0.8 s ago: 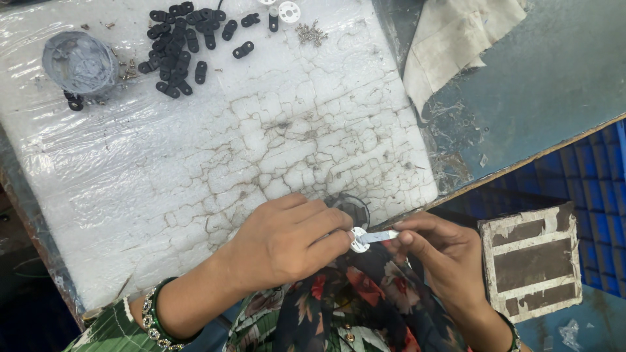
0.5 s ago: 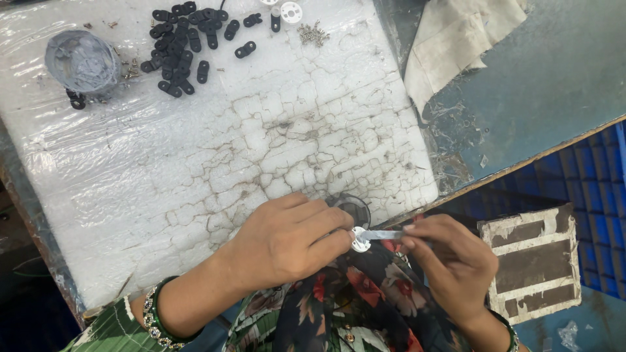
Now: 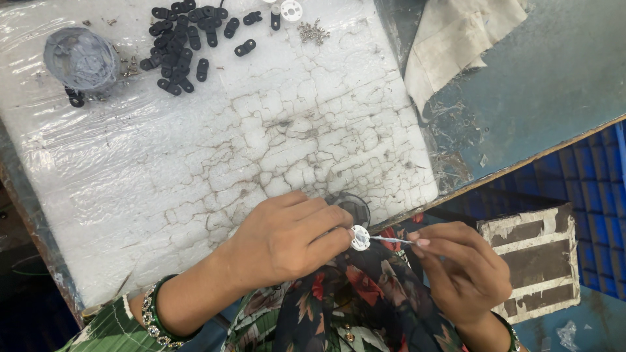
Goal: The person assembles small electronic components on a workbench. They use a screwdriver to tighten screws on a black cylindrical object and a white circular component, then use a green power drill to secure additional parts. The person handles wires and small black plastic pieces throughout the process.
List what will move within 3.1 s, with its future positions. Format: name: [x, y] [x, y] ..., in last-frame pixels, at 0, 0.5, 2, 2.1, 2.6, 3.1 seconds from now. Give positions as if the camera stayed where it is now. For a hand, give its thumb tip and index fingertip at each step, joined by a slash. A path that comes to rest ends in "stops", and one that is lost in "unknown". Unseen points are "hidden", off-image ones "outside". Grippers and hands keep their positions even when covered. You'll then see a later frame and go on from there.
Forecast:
thin flat grey applicator stick: [391, 240] [388, 236] [390, 234] [391, 237] [392, 232] [414, 207]
right hand: [415, 240]/[425, 236] [414, 235]/[420, 228] [414, 236]/[423, 228] [415, 239]/[423, 230] [415, 234]/[424, 228] [438, 212]/[439, 202]

